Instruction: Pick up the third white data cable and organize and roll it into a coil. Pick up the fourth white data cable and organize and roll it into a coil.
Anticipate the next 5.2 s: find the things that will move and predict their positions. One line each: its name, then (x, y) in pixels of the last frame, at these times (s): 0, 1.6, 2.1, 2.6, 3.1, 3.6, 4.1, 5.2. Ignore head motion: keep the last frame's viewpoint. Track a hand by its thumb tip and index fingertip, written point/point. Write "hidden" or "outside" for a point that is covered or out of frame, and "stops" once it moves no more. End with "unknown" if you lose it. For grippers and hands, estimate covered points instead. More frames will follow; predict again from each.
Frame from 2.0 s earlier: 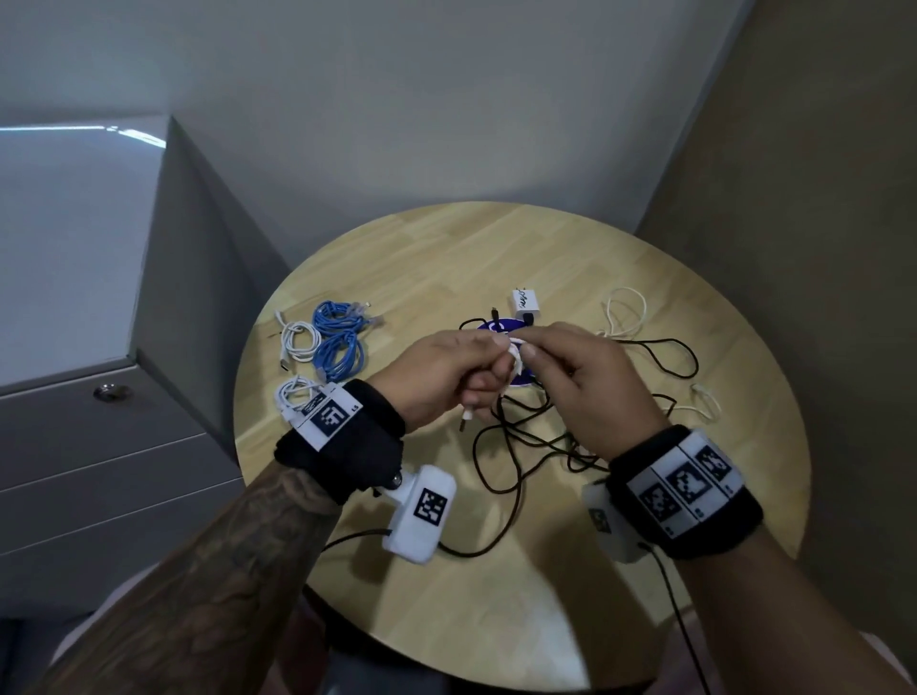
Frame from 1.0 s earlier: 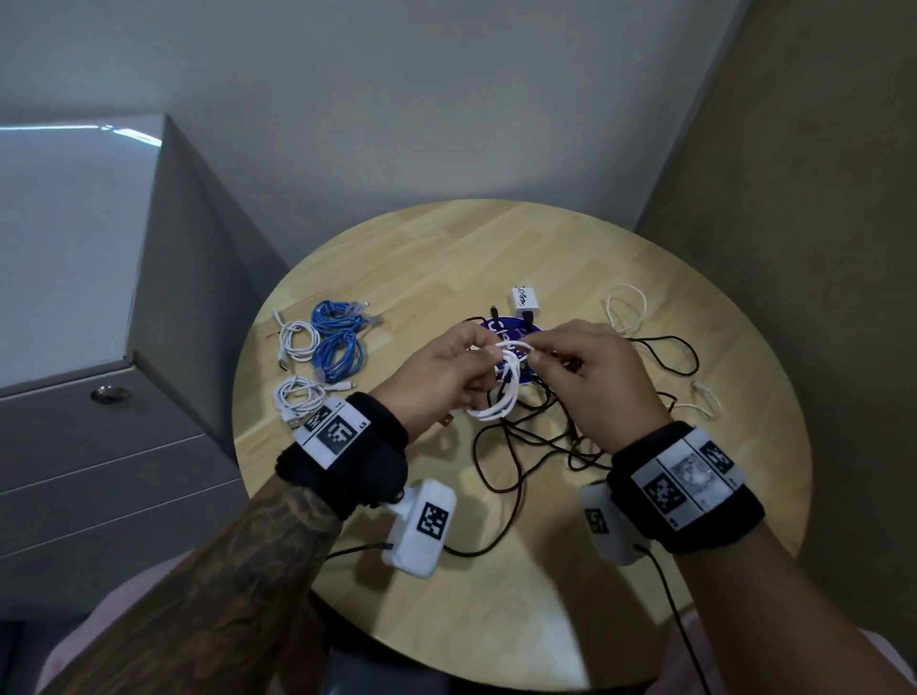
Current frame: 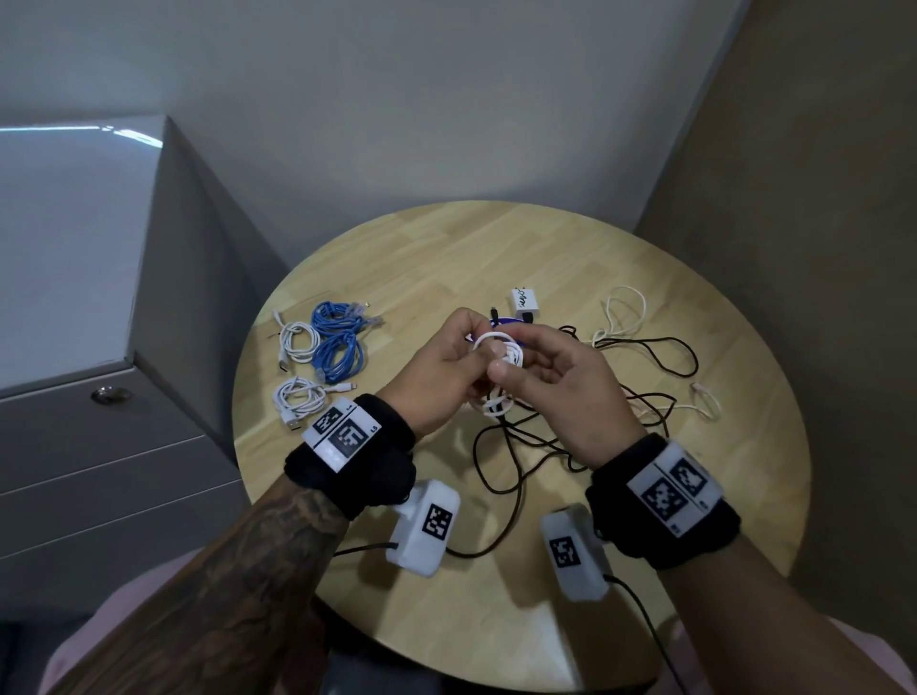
white data cable: (499, 370) (507, 357) (511, 380) (478, 423) (525, 378) (428, 329) (419, 337) hidden
off-white data cable: (623, 318) (623, 318) (623, 318) (623, 318) (623, 318) (565, 340) (543, 362) (710, 166)
left hand: (500, 344)/(492, 346) (500, 337)/(501, 337) (512, 353)/(514, 353) (467, 398)/(473, 409) (514, 362)/(525, 371) (423, 308)/(428, 316) (411, 323)/(412, 322) (548, 293)/(550, 308)
right hand: (494, 365)/(495, 335) (507, 342)/(518, 342) (518, 333)/(524, 361) (673, 278)/(647, 294) (540, 326)/(535, 350) (570, 338)/(568, 336) (545, 355)/(532, 350) outside/(785, 4)

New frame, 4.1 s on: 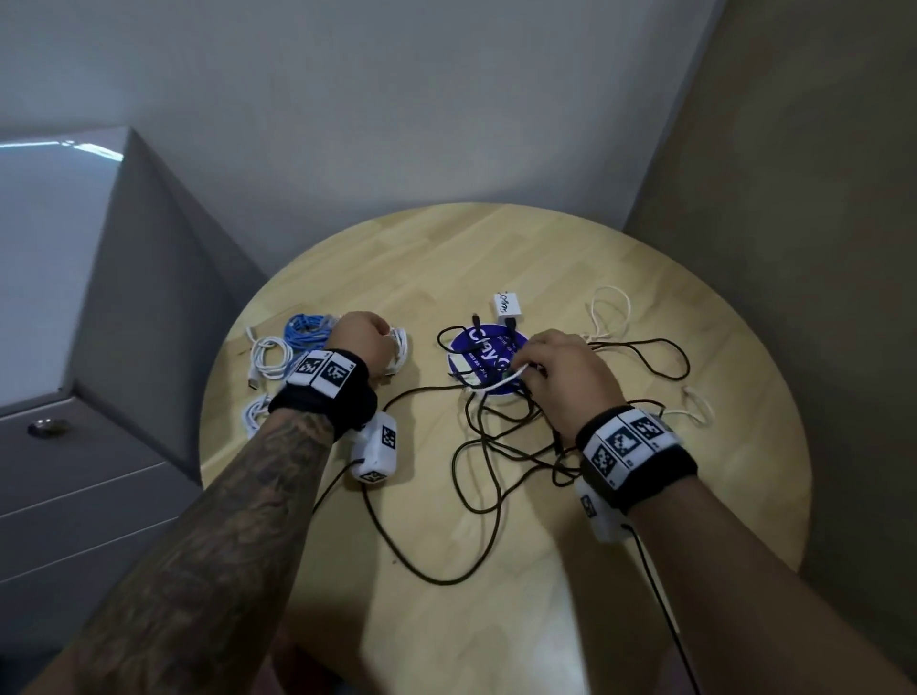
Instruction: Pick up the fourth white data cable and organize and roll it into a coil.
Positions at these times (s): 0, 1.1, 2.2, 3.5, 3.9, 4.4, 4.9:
white data cable: (397, 348) hidden hidden hidden hidden (356, 391) (356, 391)
off-white data cable: (519, 373) (669, 159) (504, 302) (616, 279) (537, 363) (387, 282) (429, 350)
black data cable: (502, 451) (502, 451) (502, 451) (502, 451) (502, 451) (454, 518) (565, 373)
white charger with black cord: (507, 307) (507, 307) (507, 307) (507, 307) (507, 307) (507, 307) (513, 287)
left hand: (386, 334)/(388, 333) (517, 301)/(521, 317) (378, 194)/(406, 196) (501, 344)/(482, 305) (492, 367)/(471, 314) (363, 261)/(386, 291) (406, 302)/(424, 336)
right hand: (525, 364)/(512, 359) outside (577, 326)/(601, 338) (606, 222)/(580, 237) (550, 253)/(535, 272) (458, 542)/(450, 514) (567, 388)/(549, 375)

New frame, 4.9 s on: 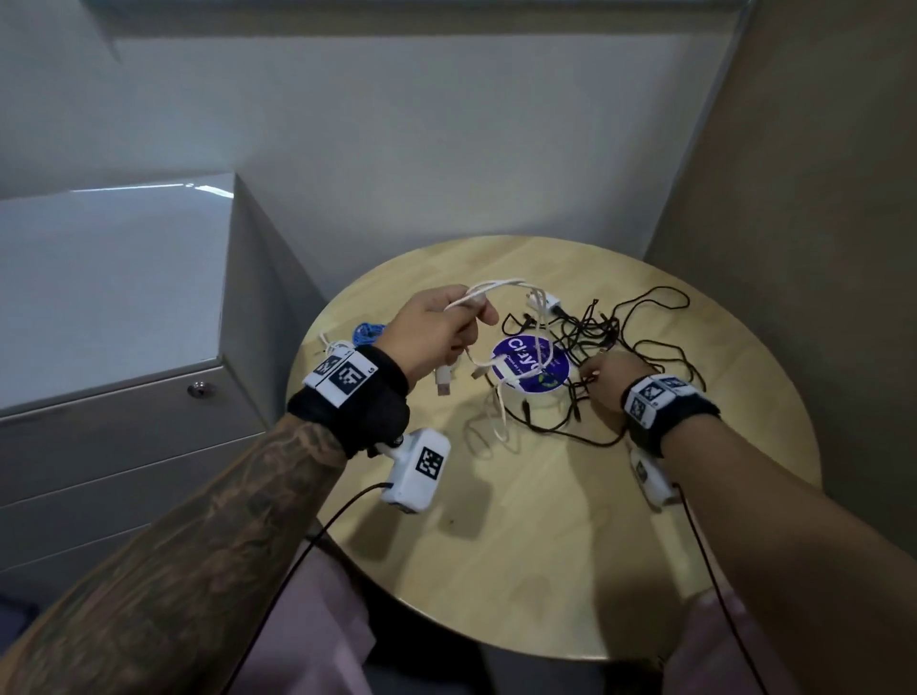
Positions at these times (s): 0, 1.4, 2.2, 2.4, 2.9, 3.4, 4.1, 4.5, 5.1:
off-white data cable: (504, 322) (486, 468) (524, 448) (495, 432) (489, 458) (529, 487) (500, 456) (505, 400) (468, 454)
black data cable: (595, 375) (623, 417) stops
left hand: (476, 298)/(489, 323) (453, 368)/(472, 364) (482, 405)/(489, 419) (432, 375)/(426, 379) (383, 367)/(381, 368) (461, 393)/(470, 389) (487, 406)/(498, 427) (456, 384)/(436, 417) (439, 377)/(454, 377)
right hand: (597, 386)/(581, 376) (480, 461)/(481, 472) (531, 418)/(513, 400) (555, 409)/(533, 407) (556, 457)/(556, 463) (506, 429)/(494, 445) (505, 439)/(505, 455) (548, 398)/(569, 411) (469, 471)/(477, 485)

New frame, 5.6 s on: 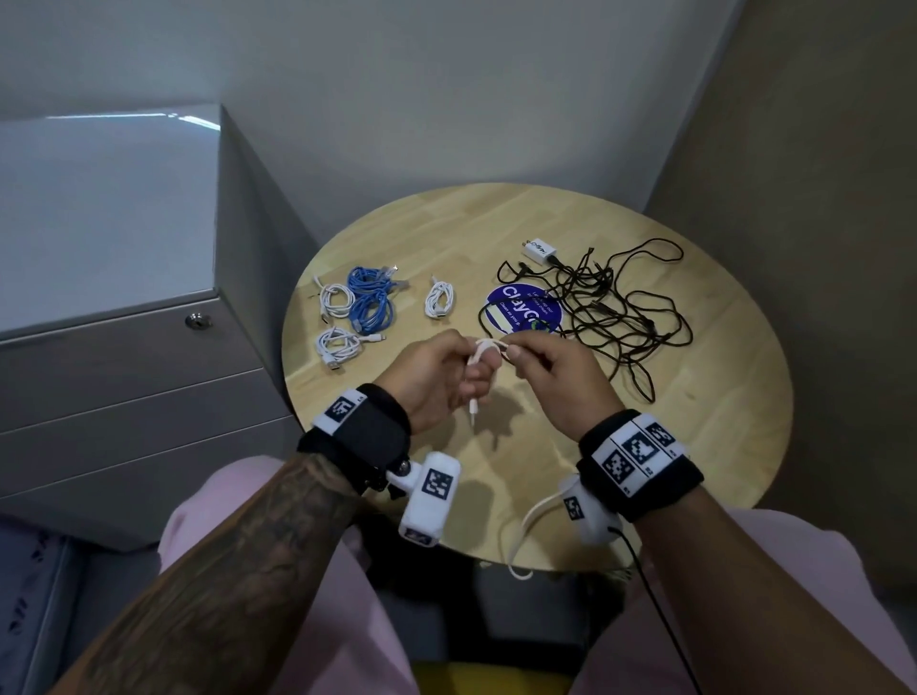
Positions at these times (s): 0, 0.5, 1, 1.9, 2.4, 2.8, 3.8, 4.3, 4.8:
off-white data cable: (487, 358) (443, 374) (485, 358) (510, 359) (479, 366) (486, 361) (476, 368) (487, 357) (498, 358)
left hand: (477, 352)/(501, 366) (415, 304)/(431, 299) (482, 346)/(489, 375) (501, 355)/(499, 388) (467, 328)/(458, 354) (476, 325)/(487, 358) (467, 326)/(458, 357) (470, 323)/(469, 356) (481, 325)/(491, 349)
right hand: (511, 350)/(498, 349) (452, 411)/(463, 434) (507, 347)/(501, 347) (531, 336)/(523, 344) (482, 378)/(488, 379) (496, 368)/(492, 368) (512, 356)/(504, 347) (458, 379)/(487, 327) (499, 341)/(502, 335)

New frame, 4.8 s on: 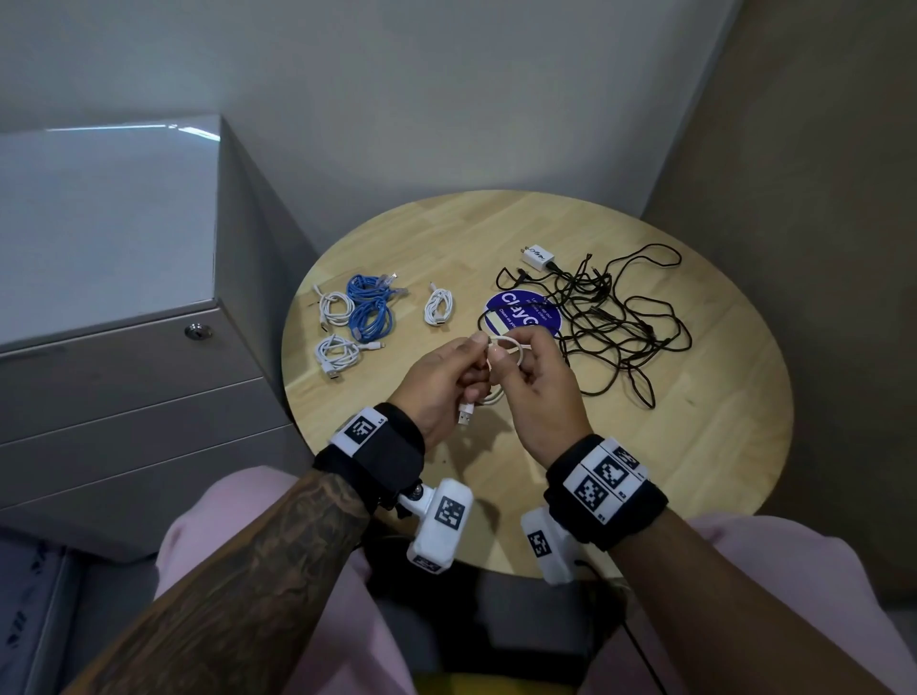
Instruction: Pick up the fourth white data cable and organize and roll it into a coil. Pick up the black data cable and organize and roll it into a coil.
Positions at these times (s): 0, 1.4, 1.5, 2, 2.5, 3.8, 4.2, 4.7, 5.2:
off-white data cable: (497, 365) (503, 391) (509, 393) (492, 370) (501, 383) (479, 376) (486, 386) (458, 373) (441, 357)
black data cable: (613, 341) (613, 341) (613, 341) (613, 341) (613, 341) (613, 341) (613, 341) (613, 341) (602, 322)
left hand: (480, 333)/(491, 357) (520, 387)/(506, 376) (523, 397)/(521, 386) (479, 346)/(485, 362) (499, 361)/(494, 389) (473, 346)/(472, 357) (479, 369)/(493, 352) (447, 352)/(458, 343) (421, 345)/(414, 338)
right hand: (498, 349)/(501, 343) (571, 302)/(556, 310) (587, 299)/(571, 304) (525, 351)/(524, 350) (519, 356)/(520, 363) (498, 371)/(493, 375) (511, 364)/(512, 366) (478, 379)/(480, 373) (557, 351)/(565, 332)

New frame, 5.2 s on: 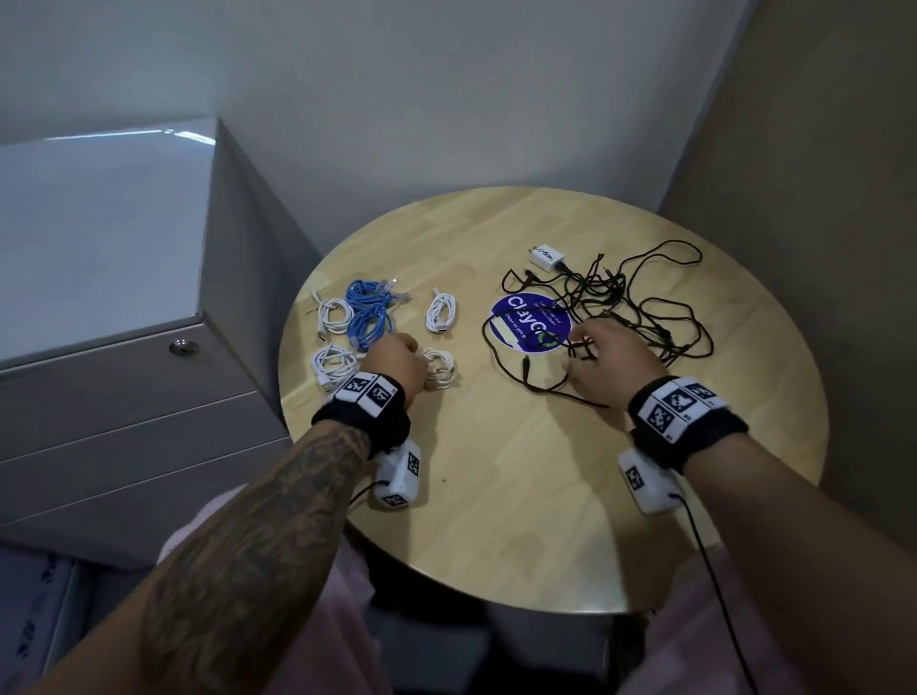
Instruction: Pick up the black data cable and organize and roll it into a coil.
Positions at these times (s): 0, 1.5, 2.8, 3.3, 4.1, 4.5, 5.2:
black data cable: (609, 341) (541, 296) (567, 314) (562, 347) (568, 329) (557, 362) (560, 349)
left hand: (421, 355)/(414, 346) (492, 262)/(507, 258) (503, 325)/(521, 325) (438, 254)/(451, 273) (402, 253)/(402, 241) (344, 254)/(340, 231) (521, 336)/(529, 362)
right hand: (565, 360)/(573, 340) (577, 326)/(583, 332) (627, 269)/(606, 274) (673, 308)/(682, 325) (591, 313)/(602, 322) (656, 370)/(670, 387) (565, 309)/(567, 315)

